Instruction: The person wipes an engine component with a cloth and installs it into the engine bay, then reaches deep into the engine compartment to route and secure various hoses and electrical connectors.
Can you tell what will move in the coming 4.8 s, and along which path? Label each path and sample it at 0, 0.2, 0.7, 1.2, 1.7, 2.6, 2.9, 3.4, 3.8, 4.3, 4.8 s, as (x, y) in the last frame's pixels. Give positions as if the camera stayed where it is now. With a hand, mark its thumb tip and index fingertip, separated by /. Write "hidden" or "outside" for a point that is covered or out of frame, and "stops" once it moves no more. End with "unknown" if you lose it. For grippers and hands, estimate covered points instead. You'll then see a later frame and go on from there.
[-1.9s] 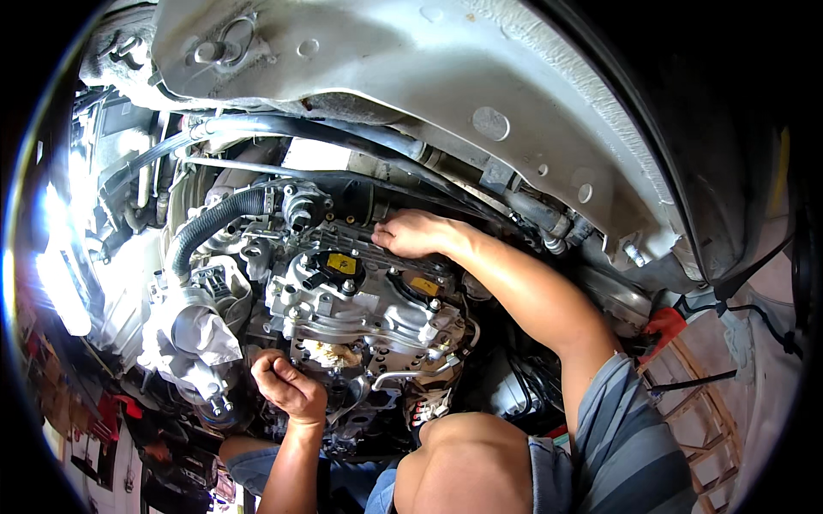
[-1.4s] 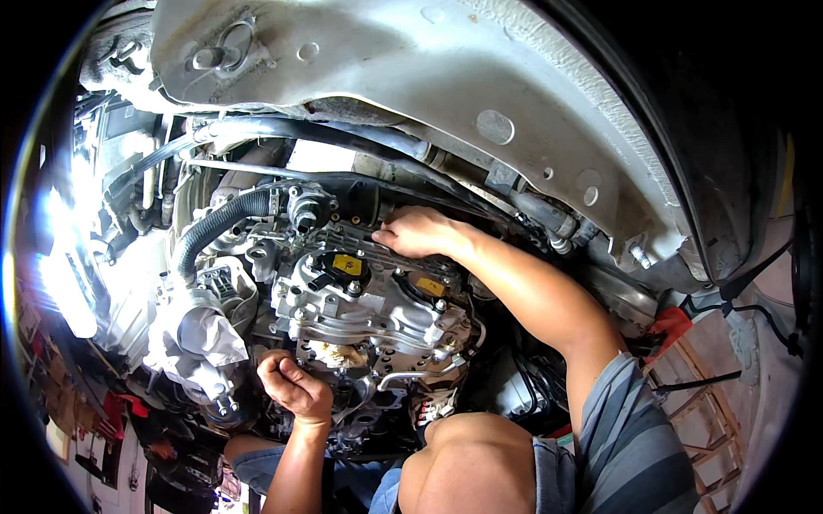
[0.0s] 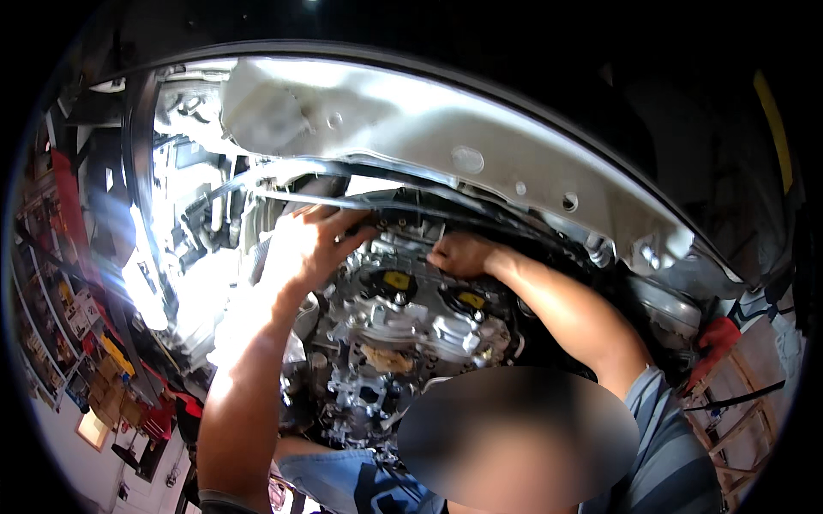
metal valve with ribbed black hose: (356, 224) (366, 239) (356, 262) (349, 270) (346, 263) (340, 249) (341, 239) (356, 219) hidden hidden hidden
left hand: (368, 233)/(363, 211) (382, 252)/(364, 221) (372, 253)/(374, 238) (370, 254)/(372, 235) (370, 246)/(370, 224) (371, 228)/(361, 223) (380, 246)/(362, 224) (368, 222)/(366, 199) (374, 223)/(373, 199) (375, 223)/(378, 187) (373, 218)/(374, 188)

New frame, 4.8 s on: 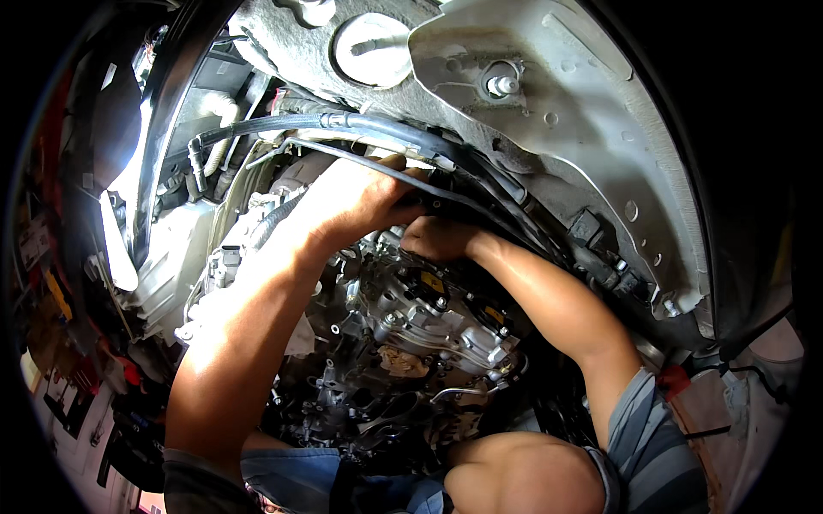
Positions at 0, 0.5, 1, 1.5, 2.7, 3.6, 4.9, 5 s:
left hand: (412, 209)/(425, 178) (415, 208)/(429, 178) (418, 209)/(433, 178) (414, 212)/(414, 185) (432, 201)/(442, 173) (410, 203)/(413, 174) (411, 207)/(416, 181) (411, 209)/(416, 183)
right hand: (403, 242)/(419, 250) (405, 240)/(419, 249) (403, 240)/(419, 249) (402, 247)/(416, 252) (408, 233)/(406, 232) (372, 240)/(372, 227) (374, 237)/(381, 234) (375, 239)/(380, 233)

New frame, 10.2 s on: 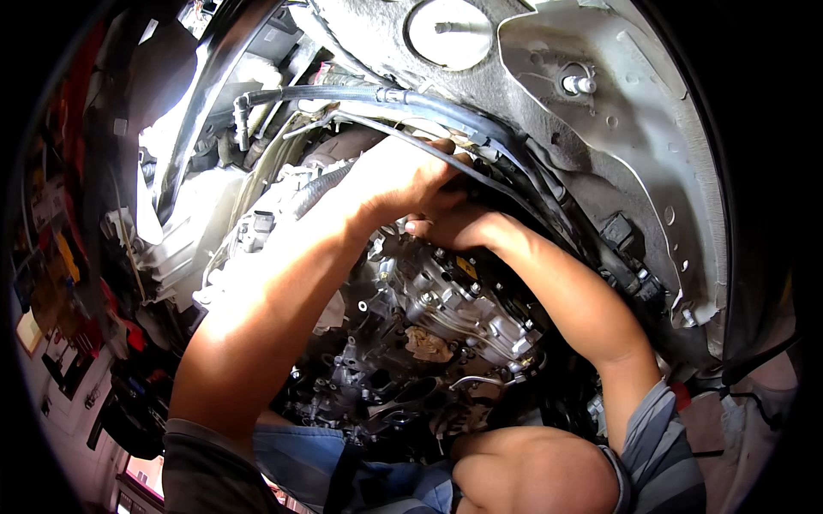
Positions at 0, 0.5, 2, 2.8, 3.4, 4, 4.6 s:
left hand: (458, 193)/(466, 162) (459, 192)/(478, 161) (459, 186)/(475, 154) (318, 208)/(317, 181) (313, 221)/(305, 215) (322, 225)/(315, 225) (320, 224)/(313, 223)
right hand: (408, 228)/(410, 220) (408, 216)/(415, 211) (416, 234)/(415, 229) (425, 206)/(422, 202) (420, 210)/(416, 204) (426, 217)/(421, 209) (427, 212)/(424, 209)

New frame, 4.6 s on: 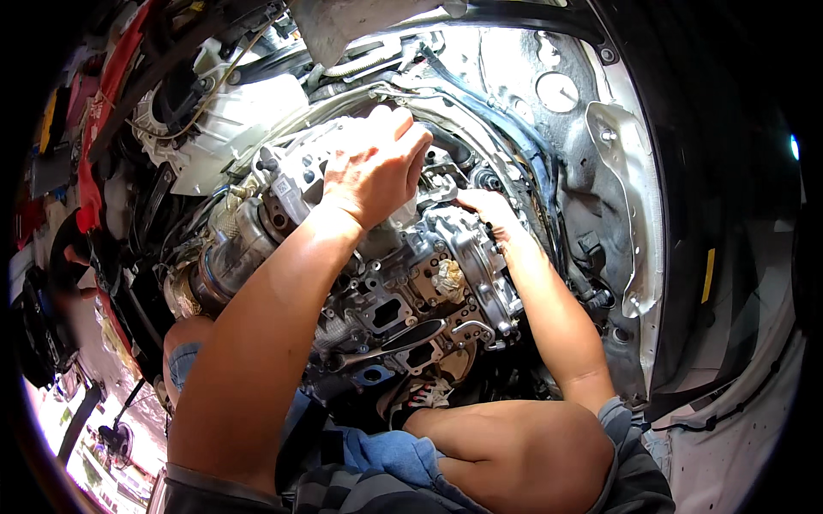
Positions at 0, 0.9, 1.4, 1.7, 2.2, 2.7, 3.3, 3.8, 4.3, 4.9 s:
left hand: (423, 149)/(417, 146) (421, 141)/(424, 135) (420, 143)/(422, 137) (421, 143)/(422, 139) (420, 146)/(425, 142) (441, 171)/(430, 155) (440, 166)/(431, 152) (439, 167)/(430, 150) (436, 162)/(425, 152) (436, 160)/(422, 155)

